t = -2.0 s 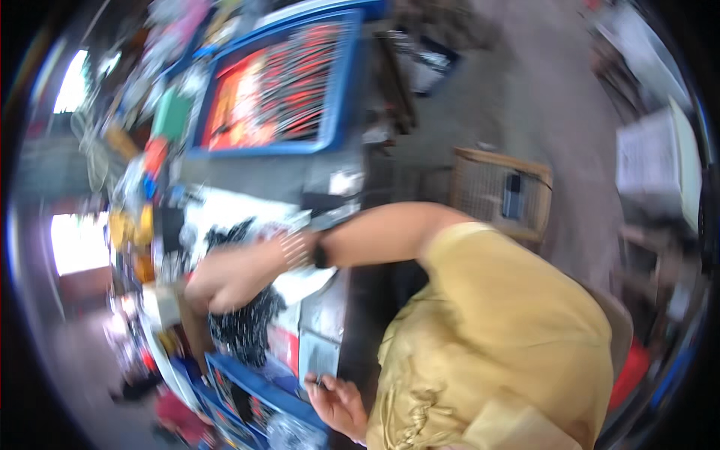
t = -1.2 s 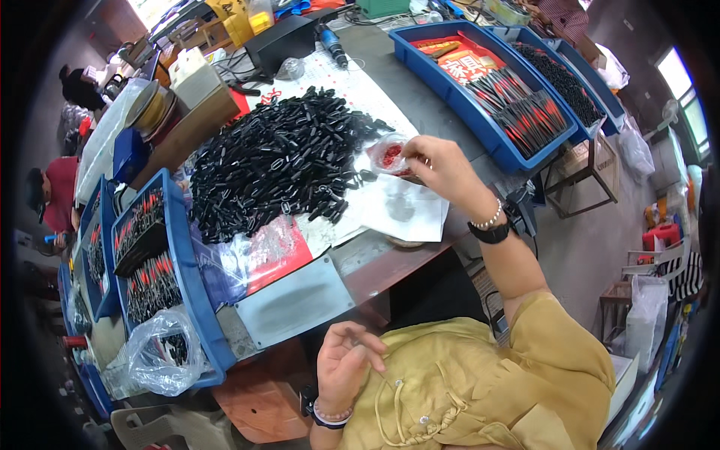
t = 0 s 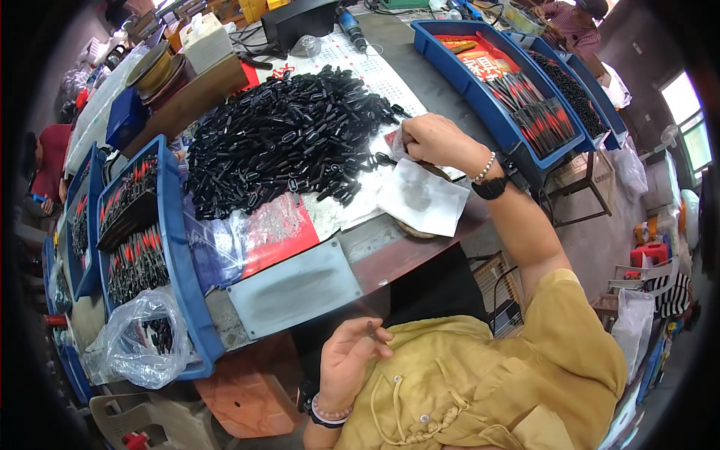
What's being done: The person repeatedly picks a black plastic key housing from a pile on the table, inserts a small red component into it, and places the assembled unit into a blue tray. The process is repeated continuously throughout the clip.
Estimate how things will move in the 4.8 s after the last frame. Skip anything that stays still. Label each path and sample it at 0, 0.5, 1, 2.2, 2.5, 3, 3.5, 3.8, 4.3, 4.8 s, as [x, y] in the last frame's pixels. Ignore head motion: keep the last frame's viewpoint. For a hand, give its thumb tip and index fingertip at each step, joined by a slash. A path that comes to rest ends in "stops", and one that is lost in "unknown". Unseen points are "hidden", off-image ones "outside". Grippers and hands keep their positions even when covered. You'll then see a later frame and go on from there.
black plastic housing: hidden [398, 307] [394, 311] [384, 312] [386, 313] [386, 315] [388, 319] [392, 324] [392, 330] [387, 330]
left hand: [369, 338]/[376, 321] [395, 318]/[405, 301] [393, 321]/[400, 304] [381, 324]/[389, 303] [382, 322]/[390, 306] [382, 323]/[390, 313] [385, 329]/[391, 320] [391, 335]/[392, 321] [396, 343]/[380, 315] [391, 346]/[372, 331]
right hand: [415, 148]/[418, 144] [420, 133]/[415, 126] [415, 132]/[415, 129] [416, 123]/[411, 126] [411, 164]/[409, 163] [384, 296]/[382, 298] [397, 305]/[391, 306] [399, 316]/[395, 311] [398, 326]/[396, 318] [394, 334]/[395, 325]

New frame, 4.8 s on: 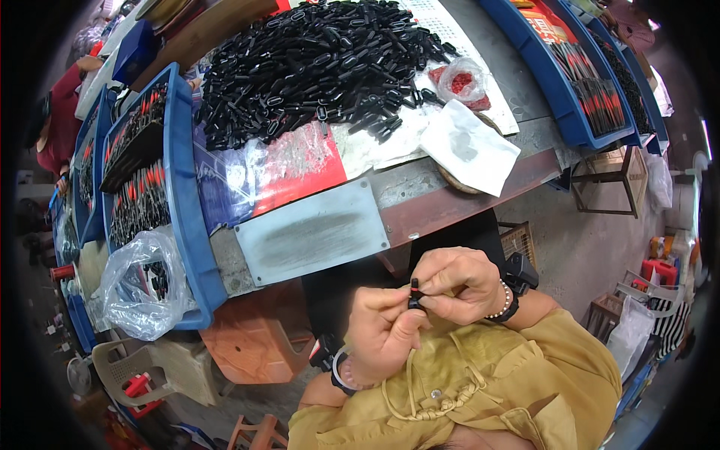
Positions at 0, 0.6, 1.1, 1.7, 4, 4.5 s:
black plastic housing: [414, 295] [406, 292] [299, 299] hidden hidden hidden
black plastic housing: hidden hidden hidden hidden [382, 260] [404, 265]
left hand: [416, 314]/[396, 293] [404, 313]/[388, 292] [298, 309]/[285, 284] [174, 270]/[164, 252] [380, 275]/[387, 249] [405, 280]/[406, 256]
right hand: [421, 301]/[425, 291] [424, 299]/[417, 294] [421, 269]/[416, 266] [407, 287]/[403, 280] [463, 79]/[463, 73] [476, 81]/[473, 77]

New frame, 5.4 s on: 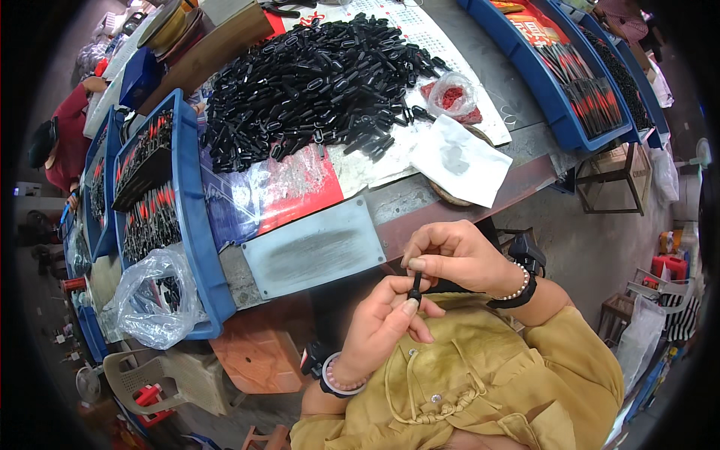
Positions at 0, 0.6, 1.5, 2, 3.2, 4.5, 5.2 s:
black plastic housing: [415, 288] [411, 295] [410, 299] [387, 295] [402, 321] [388, 303] [397, 309]
small red ring: hidden hidden [413, 287] [385, 290] [403, 318] [388, 304] hidden
left hand: [409, 302]/[423, 284] [407, 306]/[417, 294] [412, 318]/[397, 288] [392, 317]/[372, 283] [402, 340]/[384, 316] [387, 321]/[372, 298] [402, 321]/[386, 302]
right hand: [414, 261]/[407, 263] [421, 276]/[414, 273] [414, 296]/[425, 286] [394, 296]/[393, 286] [417, 322]/[414, 317] [407, 295]/[397, 285] [399, 292]/[390, 287]

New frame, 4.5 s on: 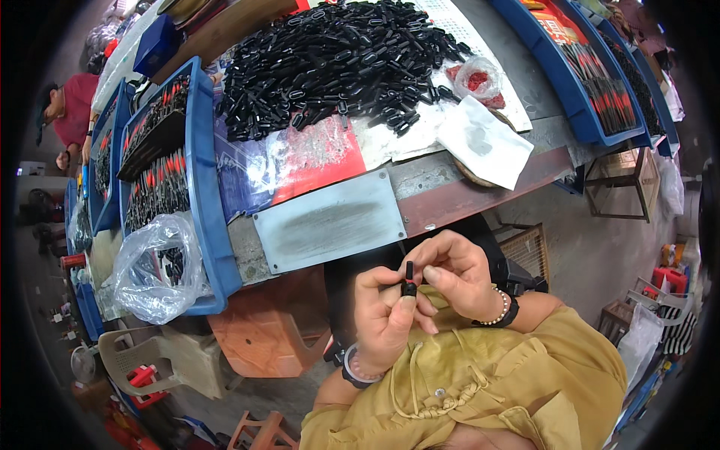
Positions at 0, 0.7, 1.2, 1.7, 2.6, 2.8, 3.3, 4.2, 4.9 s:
black plastic housing: [408, 280] [416, 288] [415, 290] [213, 292] hidden hidden hidden hidden hidden
black plastic housing: hidden hidden hidden hidden hidden [291, 131] [279, 161] [397, 282] [414, 279]
left hand: [406, 300]/[391, 275] [420, 302]/[403, 281] [416, 299]/[406, 284] [216, 300]/[198, 285] [304, 120]/[288, 119] [302, 132]/[290, 124] [284, 175]/[281, 163] [392, 290]/[400, 263] [409, 289]/[421, 263]
right hand: [429, 272]/[419, 262] [419, 270]/[410, 264] [418, 270]/[412, 268] [421, 267]/[410, 269] [434, 280]/[426, 280] [434, 281]/[427, 281] [535, 159]/[530, 150] [482, 79]/[487, 78] [477, 71]/[480, 71]

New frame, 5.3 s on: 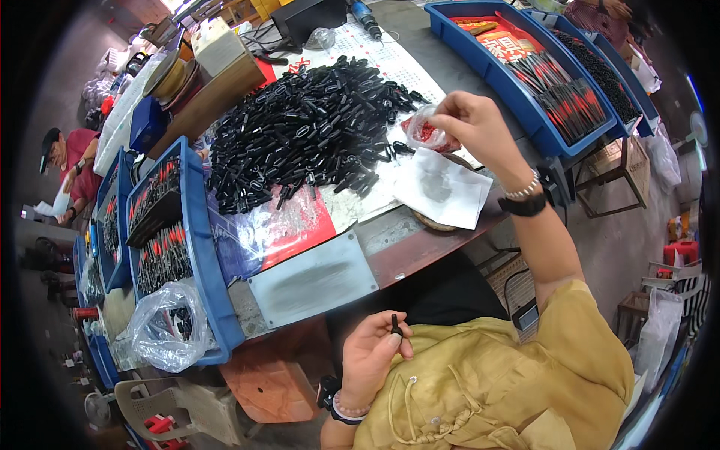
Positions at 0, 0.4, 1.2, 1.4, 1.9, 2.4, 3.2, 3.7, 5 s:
black plastic housing: [395, 327] [406, 328] [403, 334] [403, 335] [404, 340] [406, 337] [399, 335] [394, 331] hidden
left hand: [395, 335]/[399, 314] [403, 335]/[409, 319] [402, 344]/[405, 335] [400, 344]/[403, 335] [401, 352]/[400, 334] [404, 349]/[394, 321] [401, 352]/[387, 333] [388, 343]/[381, 331] [286, 194]/[282, 177]
right hand: [434, 124]/[437, 124] [415, 277]/[411, 279] [404, 316]/[399, 315] [406, 319]/[401, 318] [410, 332]/[405, 326] [410, 329]/[409, 322] [408, 333]/[408, 325] [410, 335]/[404, 329] [421, 328]/[418, 328]

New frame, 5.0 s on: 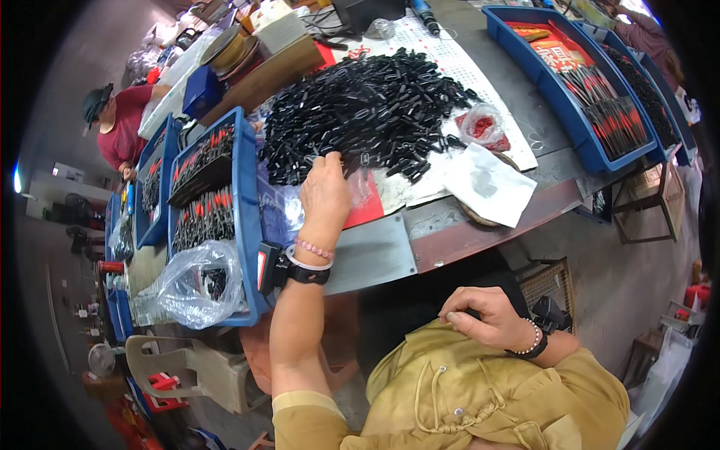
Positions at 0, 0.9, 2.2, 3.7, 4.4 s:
black plastic housing: hidden [367, 299] [422, 314] [436, 312] [443, 317]
left hand: [337, 172]/[335, 156] [376, 301]/[365, 288] [420, 323]/[421, 310] [432, 320]/[433, 312] [441, 336]/[433, 322]
right hand: [452, 317]/[449, 316] [453, 413]/[429, 404] [492, 126]/[494, 122] [446, 299]/[443, 293] [448, 317]/[448, 312]

